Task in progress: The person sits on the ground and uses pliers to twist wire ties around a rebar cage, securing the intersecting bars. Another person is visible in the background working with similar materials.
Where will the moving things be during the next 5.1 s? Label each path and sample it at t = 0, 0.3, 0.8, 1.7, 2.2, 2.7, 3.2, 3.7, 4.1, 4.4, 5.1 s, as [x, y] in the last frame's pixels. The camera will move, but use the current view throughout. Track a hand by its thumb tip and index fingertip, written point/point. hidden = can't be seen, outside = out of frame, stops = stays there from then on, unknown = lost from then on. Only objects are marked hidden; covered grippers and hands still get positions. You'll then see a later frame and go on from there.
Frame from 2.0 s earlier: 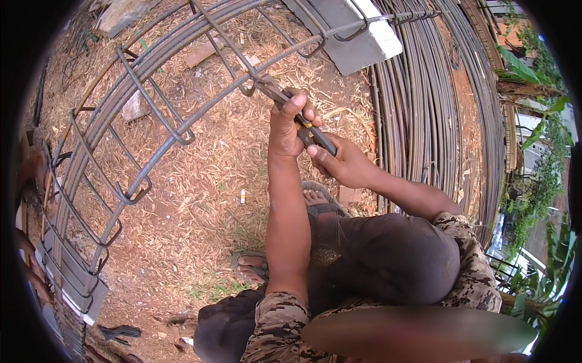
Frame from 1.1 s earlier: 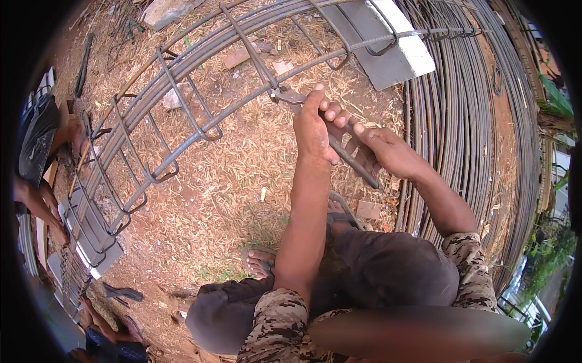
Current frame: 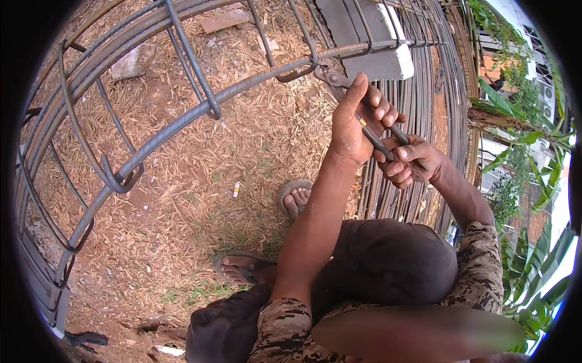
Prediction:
metal pliers with dark handles and yellow bands: [366, 113] [370, 107] [372, 109] [306, 147] [266, 157] [227, 184] [263, 221] stops
thin metal tie wire: hidden hidden hidden hidden hidden [268, 126] [256, 148] [271, 141] [263, 166] [258, 159] [257, 144]
left hand: [365, 73]/[371, 99] [368, 68]/[375, 90] [377, 80]/[379, 105] [304, 131]/[300, 122] [265, 136]/[253, 137] [222, 164]/[219, 169] [238, 140]/[223, 121] [237, 148]/[227, 135] [246, 134]/[236, 120] [241, 137]/[232, 109] [249, 131]/[236, 125]
right hand: [399, 145]/[385, 157] [387, 154]/[404, 113] [379, 162]/[393, 163] [317, 150]/[305, 152] [273, 167]/[266, 160] [263, 126]/[268, 122] [274, 155]/[254, 170] [319, 147]/[294, 161] [290, 188]/[270, 198] [278, 176]/[266, 171] [270, 157]/[261, 144]

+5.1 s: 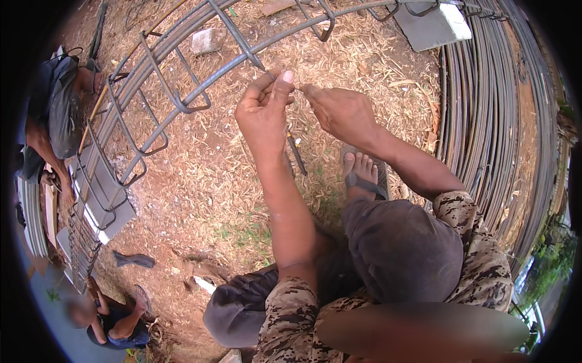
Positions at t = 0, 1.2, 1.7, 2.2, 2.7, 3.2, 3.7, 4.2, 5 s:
thin metal tie wire: [296, 88] [289, 80] [277, 95] [293, 89] [291, 110] [265, 64] [266, 60] [265, 59] [260, 58]
left hand: [277, 71]/[277, 73] [270, 86]/[280, 78] [284, 81]/[279, 72] [274, 82]/[278, 76] [281, 86]/[275, 84] [259, 61]/[237, 52] [269, 62]/[244, 52] [264, 58]/[243, 53] [264, 59]/[242, 53]
right hand: [314, 103]/[306, 92] [307, 88]/[302, 77] [291, 106]/[281, 117] [300, 94]/[289, 107] [309, 133]/[299, 114] [281, 66]/[275, 59] [267, 60]/[259, 57] [265, 61]/[265, 34] [269, 65]/[255, 51]

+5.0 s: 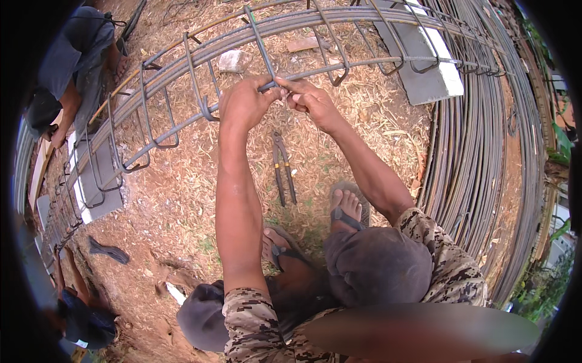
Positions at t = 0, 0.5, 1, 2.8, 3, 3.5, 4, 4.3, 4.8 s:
metal pliers with dark handles and yellow bands: [283, 167] [283, 167] [283, 167] [283, 167] [283, 167] [288, 179] [313, 166] [326, 160] [331, 80]
left hand: [285, 91]/[267, 81] [273, 79]/[266, 88] [266, 74]/[266, 81] [301, 103]/[303, 106] [290, 97]/[291, 103] [289, 78]/[275, 97] [278, 89]/[294, 95] [289, 85]/[295, 100] [290, 97]/[300, 109]
right hand: [287, 97]/[278, 83] [271, 95]/[277, 73] [269, 99]/[277, 79] [255, 90]/[260, 102] [258, 33]/[264, 37] [293, 146]/[279, 147] [281, 177]/[287, 160] [329, 165]/[326, 157] [367, 84]/[358, 77]

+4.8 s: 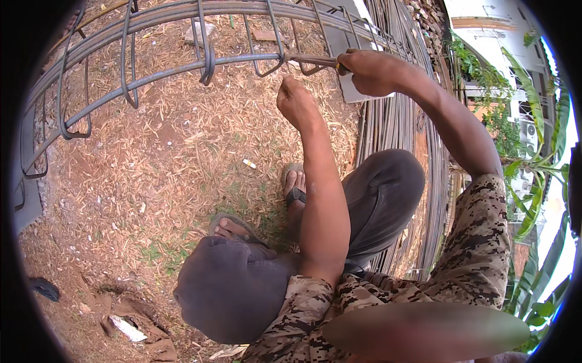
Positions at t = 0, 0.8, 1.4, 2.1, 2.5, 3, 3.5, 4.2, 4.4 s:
metal pliers with dark handles and yellow bands: [340, 65] [320, 105] [318, 106] [331, 105] [337, 96] [317, 109] [320, 109] [336, 98] [335, 100]
thin metal tie wire: [287, 71] [285, 79] [260, 92] [315, 84] hidden hidden hidden hidden hidden
left hand: [284, 73]/[295, 85] [282, 80]/[289, 96] [241, 77]/[258, 82] [301, 58]/[317, 59] [315, 59]/[319, 59] [314, 66]/[310, 77] [314, 68]/[312, 77] [316, 61]/[322, 74] [310, 63]/[326, 73]
right hand: [360, 75]/[347, 70] [320, 111]/[321, 106] [316, 120]/[324, 111] [334, 113]/[330, 121] [344, 117]/[348, 98] [322, 136]/[323, 123] [323, 140]/[323, 134] [340, 133]/[361, 105] [345, 133]/[358, 110]

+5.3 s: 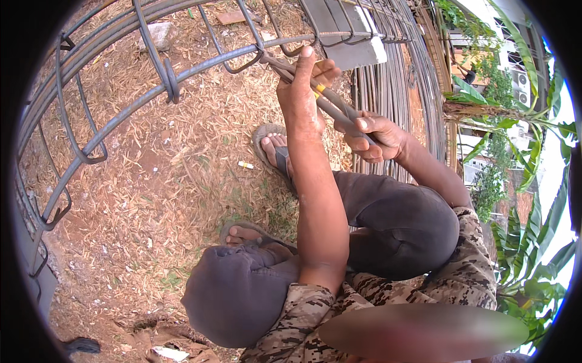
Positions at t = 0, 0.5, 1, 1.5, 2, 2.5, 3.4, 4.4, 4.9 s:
metal pliers with dark handles and yellow bands: [322, 93] [320, 89] [293, 100] [276, 112] [288, 123] [284, 141] stops
thin metal tie wire: [316, 95] [304, 96] hidden hidden hidden [256, 133] [218, 163] [220, 150] [208, 154]
left hand: [291, 47]/[307, 67] [283, 57]/[306, 68] [294, 65]/[289, 81] [294, 73]/[280, 97] [276, 92]/[285, 99] [239, 117]/[247, 116] [195, 133]/[202, 134] [194, 135]/[198, 131] [187, 137]/[196, 139]
right hand: [357, 115]/[341, 124] [358, 117]/[329, 117] [331, 106]/[318, 116] [314, 124]/[289, 132] [306, 145]/[287, 150] [330, 174]/[278, 162] [233, 170]/[225, 168] [238, 159]/[237, 163] [229, 162]/[229, 145]

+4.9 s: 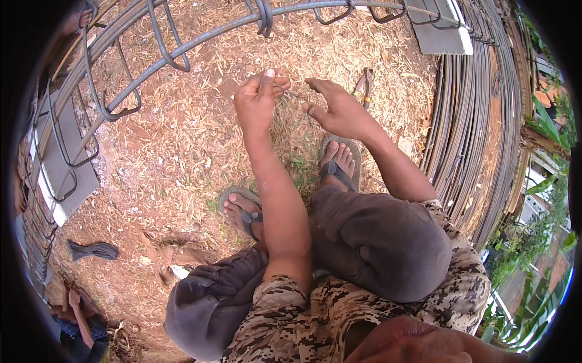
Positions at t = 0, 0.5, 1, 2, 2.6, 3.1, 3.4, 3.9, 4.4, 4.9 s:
thin metal tie wire: [289, 91] [279, 91] [282, 78] [269, 97] [280, 90] [287, 61] [286, 42] [285, 62] [250, 51] [250, 25]
left hand: [271, 70]/[279, 75] [264, 82]/[278, 81] [259, 73]/[272, 72] [249, 70]/[256, 69] [224, 38]/[252, 39] [242, 1]/[250, 16] [230, 15]/[249, 21] [222, 48]/[230, 58] [195, 32]/[200, 39] [232, 9]/[226, 10]
right hand: [307, 102]/[311, 88] [292, 96]/[286, 104] [298, 83]/[287, 83] [280, 104]/[277, 97] [301, 98]/[286, 93] [306, 68]/[298, 59] [311, 60]/[286, 46] [296, 67]/[275, 53] [293, 60]/[280, 49] [270, 29]/[263, 30]

